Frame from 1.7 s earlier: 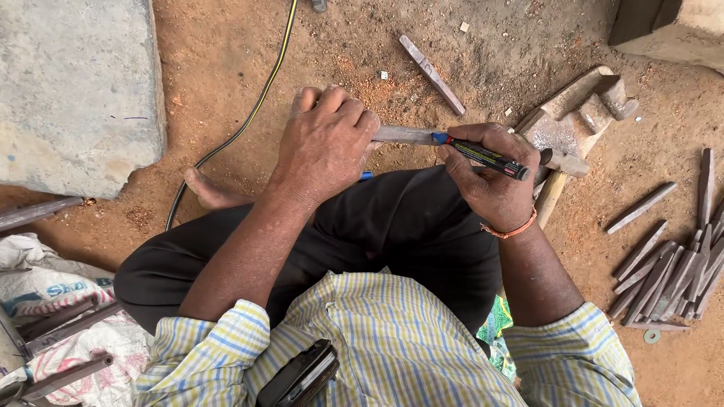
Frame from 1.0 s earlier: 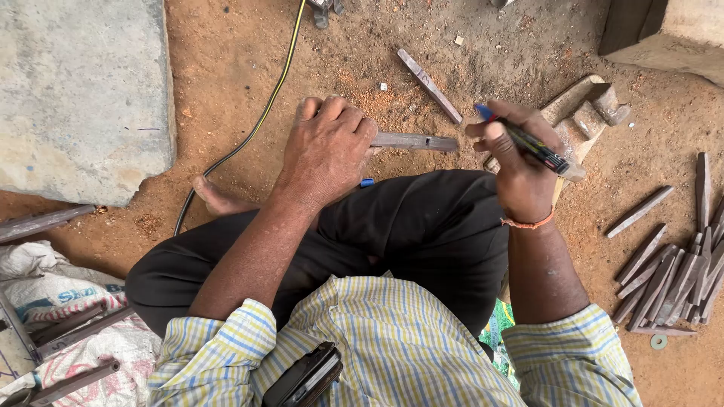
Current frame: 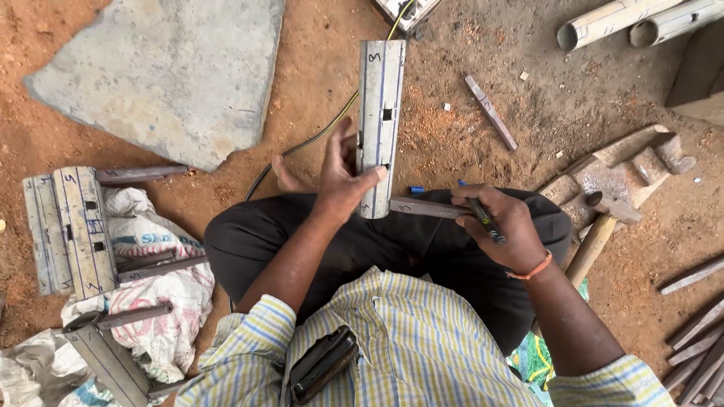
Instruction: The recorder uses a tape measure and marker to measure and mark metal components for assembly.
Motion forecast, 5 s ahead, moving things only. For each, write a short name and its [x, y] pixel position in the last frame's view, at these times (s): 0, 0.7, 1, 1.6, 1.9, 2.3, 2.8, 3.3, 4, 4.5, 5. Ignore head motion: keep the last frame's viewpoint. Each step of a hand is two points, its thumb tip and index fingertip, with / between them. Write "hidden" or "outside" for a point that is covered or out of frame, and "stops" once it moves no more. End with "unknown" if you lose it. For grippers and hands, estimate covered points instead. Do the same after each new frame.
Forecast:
black marker with blue tip: [483, 216] [501, 110] [498, 111] [495, 170] [483, 164] [474, 168] [462, 168] [464, 170] [465, 166] [452, 167] [650, 162]
slotted metal pipe marked 3: [380, 127] [396, 145] [397, 147] [396, 128] [393, 129] [401, 134] [401, 142] [407, 142] [426, 138] hidden hidden
dark square metal bar: [432, 209] [427, 163] stops
dark square metal bar: [491, 112] [497, 86] [493, 87] [470, 151] [461, 152] [446, 148] [445, 147] [455, 142] [429, 148] [430, 154] [461, 142]
left hand: [385, 170]/[350, 120] [399, 165]/[387, 121] [406, 168]/[398, 116] [408, 155]/[396, 107] [408, 158]/[396, 107] [410, 163]/[401, 111] [414, 168]/[405, 115] [419, 167]/[409, 113] [410, 169]/[401, 102] [424, 167]/[435, 102] [413, 149]/[411, 124]
right hand: [458, 221]/[455, 192] [499, 103]/[505, 94] [501, 112]/[508, 101] [487, 172]/[490, 152] [474, 165]/[477, 148] [463, 162]/[467, 150] [463, 169]/[453, 151] [461, 174]/[450, 150] [448, 165]/[452, 150] [447, 163]/[436, 151] [612, 153]/[593, 136]

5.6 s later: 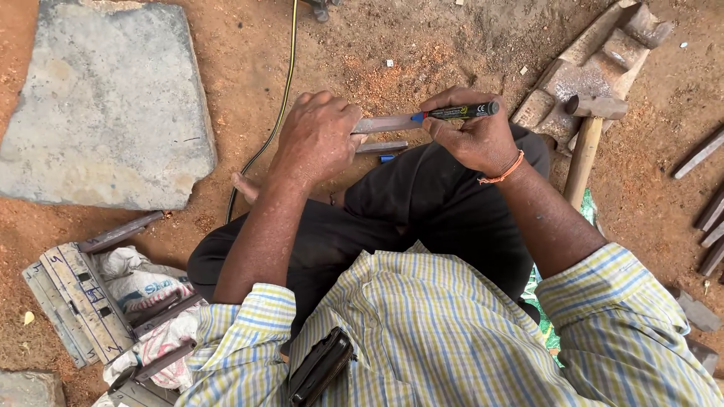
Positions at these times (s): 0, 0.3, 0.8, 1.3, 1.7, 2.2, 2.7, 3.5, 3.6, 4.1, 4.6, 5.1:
black marker with blue tip: [455, 112] [468, 104] [458, 106] [455, 108] [442, 123] [472, 58] [537, 29] [461, 149] [461, 155] [435, 164] [579, 146] hidden
blue marker cap: [387, 158] [387, 158] [387, 158] [387, 158] [387, 158] [387, 158] [387, 154] [387, 145] [397, 151] [404, 164] [555, 149] hidden
slotted metal pipe marked 3: hidden hidden hidden hidden hidden [381, 54] [354, 71] stops
dark square metal bar: [385, 123] [385, 120] [386, 120] [385, 120] [390, 115] [440, 46] [425, 46] stops
left hand: [361, 142]/[351, 122] [360, 141]/[349, 123] [359, 139]/[349, 119] [359, 140]/[348, 122] [367, 134]/[354, 100] [369, 103]/[353, 62] [398, 152]/[401, 153] [383, 141]/[388, 125] [385, 140]/[388, 130] [394, 144]/[386, 137] [341, 275]/[333, 269] [332, 257]/[331, 260]
right hand: [428, 123]/[424, 110] [436, 117]/[435, 108] [430, 114]/[431, 102] [426, 121]/[424, 109] [427, 119]/[419, 96] [465, 59]/[454, 48] [516, 27]/[515, 22] [458, 156]/[511, 124] [457, 162]/[508, 138] [447, 175]/[474, 173] [581, 149]/[585, 148] [533, 184]/[536, 167]

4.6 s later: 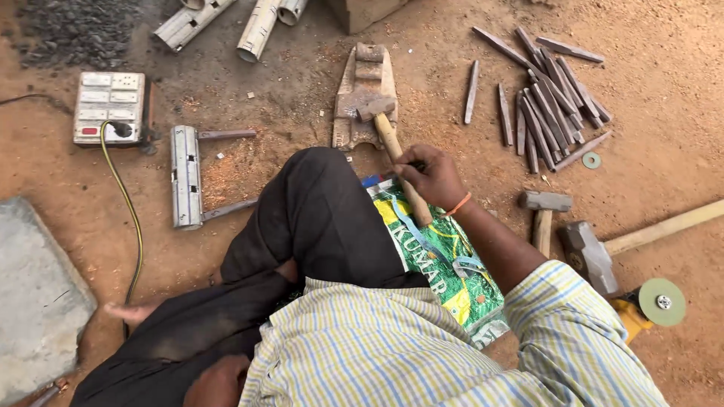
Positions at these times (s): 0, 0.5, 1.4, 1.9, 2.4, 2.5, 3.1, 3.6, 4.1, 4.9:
slotted metal pipe marked 3: [187, 176] [187, 176] [229, 169] [237, 164] [240, 179] [234, 174] [125, 210] [132, 238] [182, 223] [168, 228]
dark square metal bar: [230, 209] [230, 209] [230, 209] [236, 209] [215, 215] [207, 218] [160, 271] [127, 319] [204, 305] [179, 280]
dark square metal bar: [227, 135] [227, 135] [227, 135] [246, 133] [246, 149] [238, 150] [64, 140] [50, 185] [161, 141] [68, 156]
left hand: [257, 361]/[249, 359] [239, 346]/[239, 349] [241, 199]/[216, 191] [259, 191]/[243, 190] [258, 172]/[269, 175] [257, 173]/[265, 176] [184, 227]/[161, 209] [184, 248]/[175, 226] [222, 243]/[217, 209] [202, 244]/[220, 217]
right hand: [396, 175]/[398, 173] [379, 212]/[378, 199] [278, 209]/[276, 194] [276, 224]/[271, 208] [277, 212]/[266, 201] [273, 214]/[263, 202] [239, 249]/[212, 241] [230, 269]/[200, 250] [203, 127]/[197, 107] [93, 113]/[66, 55]

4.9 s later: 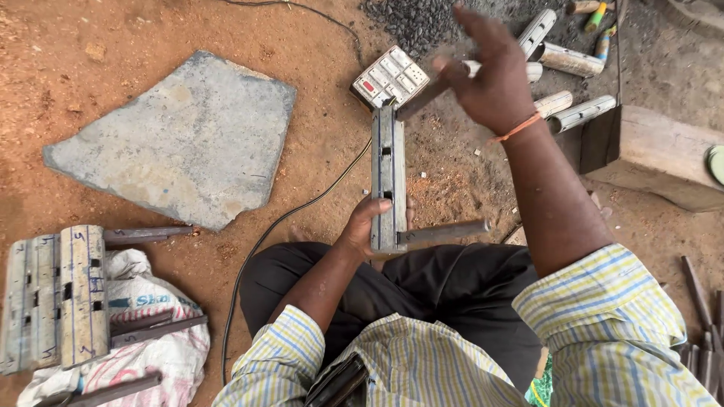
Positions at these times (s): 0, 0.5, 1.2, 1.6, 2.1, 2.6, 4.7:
slotted metal pipe marked 3: [388, 179] [348, 154] [345, 157] [291, 143] [185, 140] [183, 135] hidden
dark square metal bar: [443, 232] [377, 153] [359, 154] [315, 150] [229, 187] [214, 187] hidden
dark square metal bar: [428, 95] hidden hidden hidden hidden [254, 99] [285, 94]
left hand: [388, 205]/[405, 193] [340, 165]/[364, 152] [333, 158]/[356, 149] [303, 149]/[314, 147] [208, 169]/[185, 155] [199, 165]/[168, 132] unknown
right hand: [433, 72]/[450, 24] [415, 169]/[421, 138] [353, 161]/[356, 140] [308, 173]/[310, 154] [224, 189]/[222, 183] [218, 186]/[208, 199] [286, 103]/[293, 98]

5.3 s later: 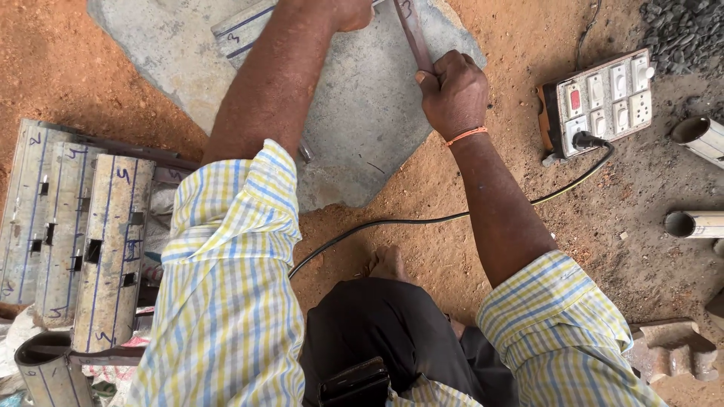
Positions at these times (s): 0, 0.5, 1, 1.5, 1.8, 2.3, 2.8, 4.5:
slotted metal pipe marked 3: hidden [308, 46] [323, 43] [321, 36] [322, 37] [309, 44] stops
dark square metal bar: hidden [266, 135] [237, 141] [239, 140] stops
dark square metal bar: [415, 38] [396, 60] [403, 63] [401, 63] [402, 62] [391, 78] stops
right hand: [424, 78]/[439, 81] [297, 184]/[298, 159] [289, 180]/[286, 160] [288, 180]/[288, 157] [288, 178]/[295, 171] [397, 131]/[418, 88] [389, 140]/[414, 92] [391, 147]/[406, 95]

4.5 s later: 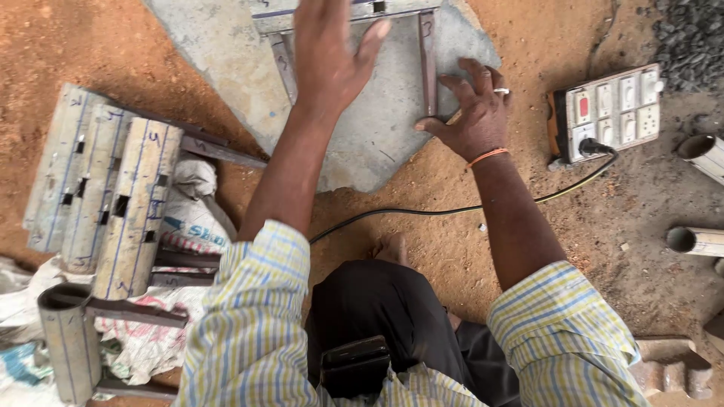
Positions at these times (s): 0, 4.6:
slotted metal pipe marked 3: [353, 10] outside
dark square metal bar: [285, 72] [253, 45]
left hand: [383, 25]/outside [300, 51]/[284, 38]
right hand: [417, 133]/[441, 83] outside

